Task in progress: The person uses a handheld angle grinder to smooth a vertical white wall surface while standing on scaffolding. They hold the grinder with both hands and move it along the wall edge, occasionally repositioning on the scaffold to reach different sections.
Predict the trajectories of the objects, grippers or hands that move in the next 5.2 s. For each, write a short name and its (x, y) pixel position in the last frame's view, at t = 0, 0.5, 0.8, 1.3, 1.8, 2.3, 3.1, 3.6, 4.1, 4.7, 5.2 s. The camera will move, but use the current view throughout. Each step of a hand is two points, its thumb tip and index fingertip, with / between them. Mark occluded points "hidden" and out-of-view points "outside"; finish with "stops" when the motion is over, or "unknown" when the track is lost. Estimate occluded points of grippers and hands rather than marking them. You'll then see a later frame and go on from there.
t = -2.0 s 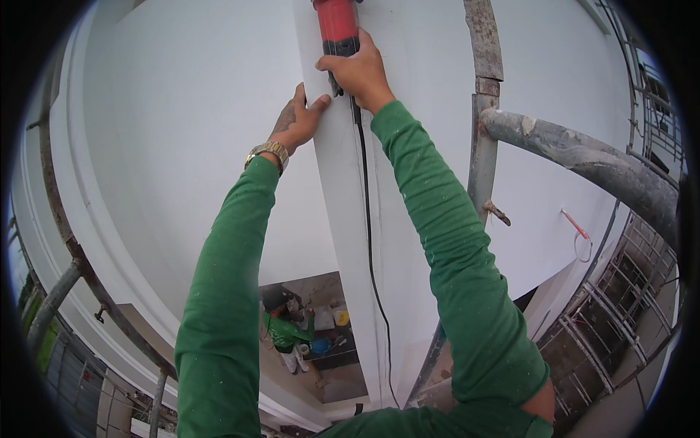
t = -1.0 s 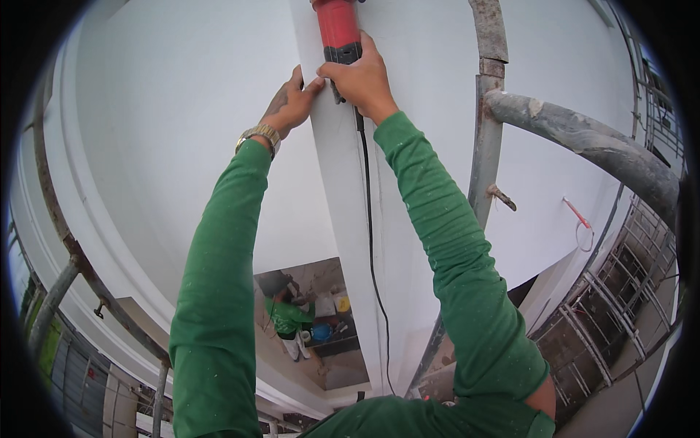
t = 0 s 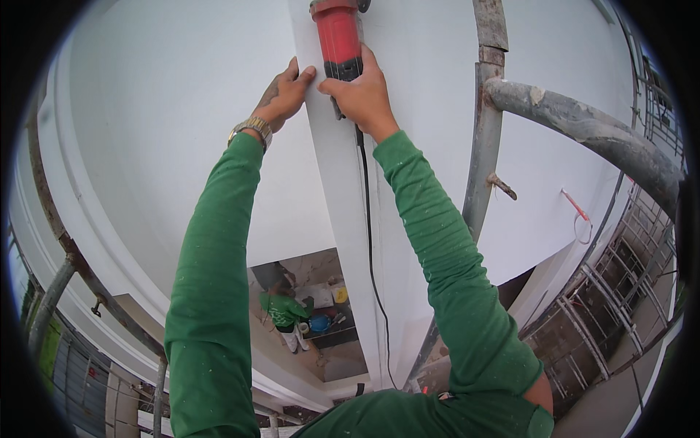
red and black corded angle grinder: (339, 37) (342, 47) (343, 56) (346, 70) (348, 84) (349, 87) (352, 116) (352, 132) (341, 103) (236, 180) (244, 270)
right hand: (325, 85)/(350, 48) (328, 96)/(353, 59) (328, 104)/(355, 66) (333, 116)/(358, 76) (335, 130)/(361, 89) (338, 134)/(363, 92) (340, 160)/(366, 117) (340, 174)/(367, 131) (329, 149)/(356, 103) (284, 224)/(278, 174) (304, 302)/(280, 266)

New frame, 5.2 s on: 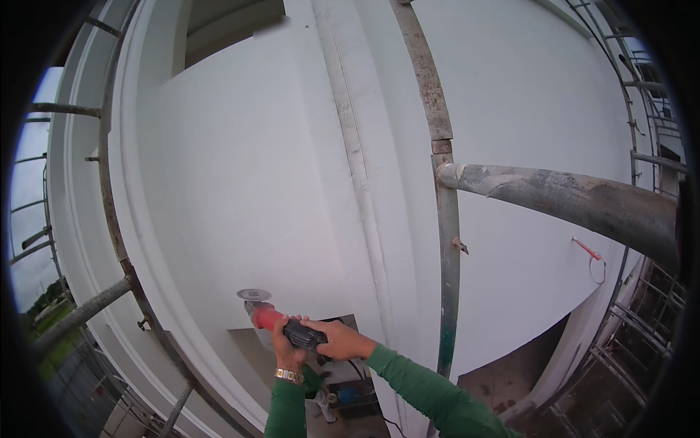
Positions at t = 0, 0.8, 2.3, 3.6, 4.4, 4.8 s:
red and black corded angle grinder: (272, 321) (275, 363) (263, 153) (307, 28) (307, 17) (311, 20)
left hand: (283, 318)/(288, 319) (288, 363)/(293, 362) (288, 164)/(289, 166) (327, 154)/(311, 140) stops
right hand: (318, 349)/(301, 320) (433, 301)/(452, 283) (295, 211)/(306, 211) (297, 58)/(316, 36) (300, 38)/(316, 24) (307, 31)/(312, 31)

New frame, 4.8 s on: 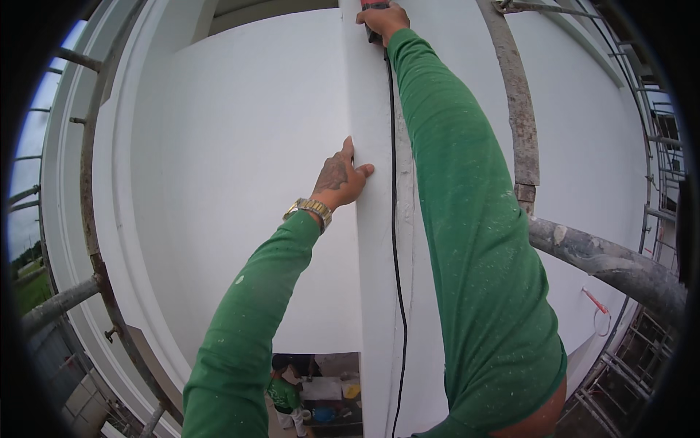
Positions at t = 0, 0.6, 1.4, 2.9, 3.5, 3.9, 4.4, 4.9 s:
red and black corded angle grinder: (374, 3) (375, 11) (374, 8) (379, 25) (382, 30) (341, 72) (275, 341) (292, 421)
left hand: (369, 165)/(346, 140) (368, 165)/(346, 140) (369, 166)/(347, 141) (364, 169)/(350, 145) (363, 186)/(346, 169) (321, 167)/(326, 171) (304, 339)/(312, 333) (311, 423)/(315, 418)
right hand: (367, 14)/(371, 16) (366, 18)/(369, 20) (368, 14)/(372, 18) (368, 34)/(371, 36) (369, 49)/(374, 54) (343, 136)/(359, 90) (318, 377)/(308, 339) outside/(328, 423)

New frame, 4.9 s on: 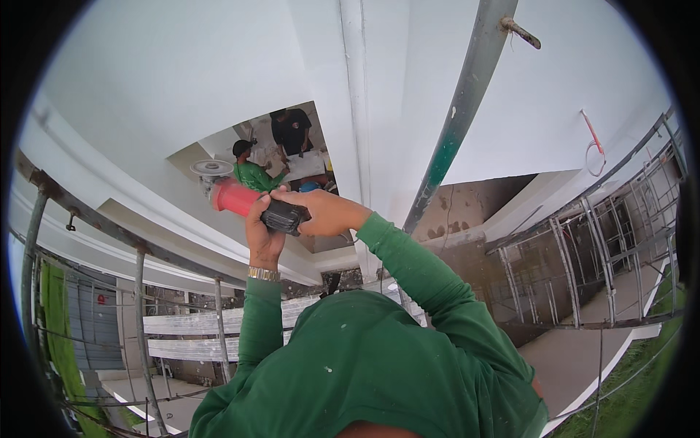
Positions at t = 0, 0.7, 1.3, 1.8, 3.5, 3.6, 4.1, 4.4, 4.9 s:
red and black corded angle grinder: (242, 200) (253, 257) (236, 285) (237, 309) (244, 309) (247, 307) (249, 282) (250, 261) (269, 284)
left hand: (264, 197)/(269, 190) (276, 263)/(275, 252) (259, 294)/(259, 282) (259, 324)/(258, 310) (258, 328)/(264, 311) (259, 324)/(267, 310) (259, 305)/(272, 291) (249, 280)/(265, 267) (270, 277)/(280, 275)
right hand: (305, 226)/(280, 191) (422, 122)/(447, 120) (437, 123)/(448, 127) (433, 122)/(461, 113) (446, 151)/(459, 151) (449, 150)/(462, 152) (374, 237)/(381, 230) (291, 251)/(289, 265) (328, 323)/(319, 311)

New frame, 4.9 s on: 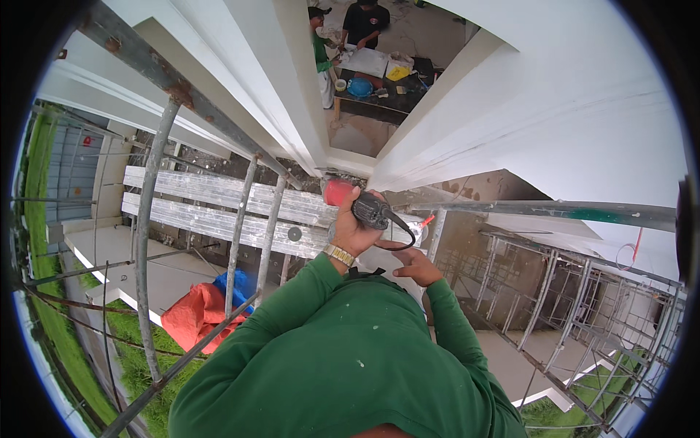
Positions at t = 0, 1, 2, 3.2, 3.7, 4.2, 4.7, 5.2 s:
red and black corded angle grinder: (348, 197) (335, 165) (355, 189) (426, 210) (397, 211) (377, 205) (359, 188) (360, 188)
left hand: (356, 190)/(366, 193) (330, 152)/(340, 153) (360, 186)/(368, 192) (203, 217)/(179, 209) unknown
right hand: (393, 269)/(385, 249) (383, 331)/(380, 335) (423, 301)/(423, 300) (425, 236)/(426, 231) (396, 230)/(396, 233) (383, 220)/(387, 223) (366, 206)/(372, 209) (365, 206)/(370, 208)

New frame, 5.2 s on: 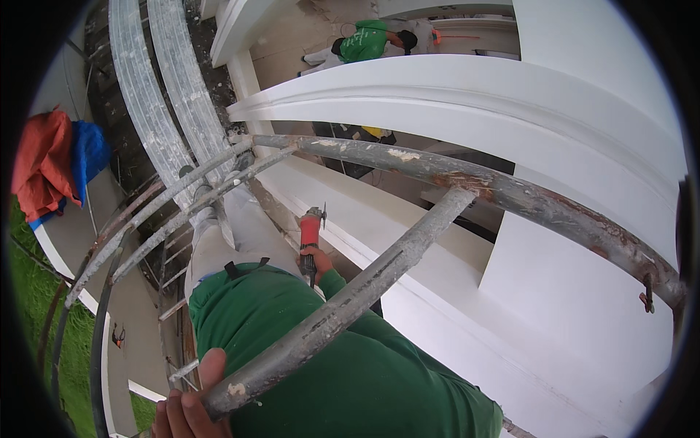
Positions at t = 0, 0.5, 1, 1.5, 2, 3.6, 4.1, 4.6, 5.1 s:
red and black corded angle grinder: (310, 232) (310, 232) (310, 234) (313, 232) (312, 233) (304, 288) (306, 294) (339, 290) (322, 285)
left hand: (215, 347)/(182, 392) (216, 357)/(181, 394) (225, 353)/(181, 373) (224, 350)/(192, 401) (230, 351)/(198, 401) (98, 234)/(47, 211) (280, 285)/(252, 258) (327, 300)/(310, 287) (318, 295)/(309, 292)
right hand: (303, 250)/(301, 252) (306, 248)/(306, 249) (305, 250)/(304, 252) (309, 245)/(308, 248) (309, 245)/(309, 246) (292, 309)/(299, 303) (293, 314)/(300, 306) (317, 312)/(324, 301) (302, 316)/(307, 299)

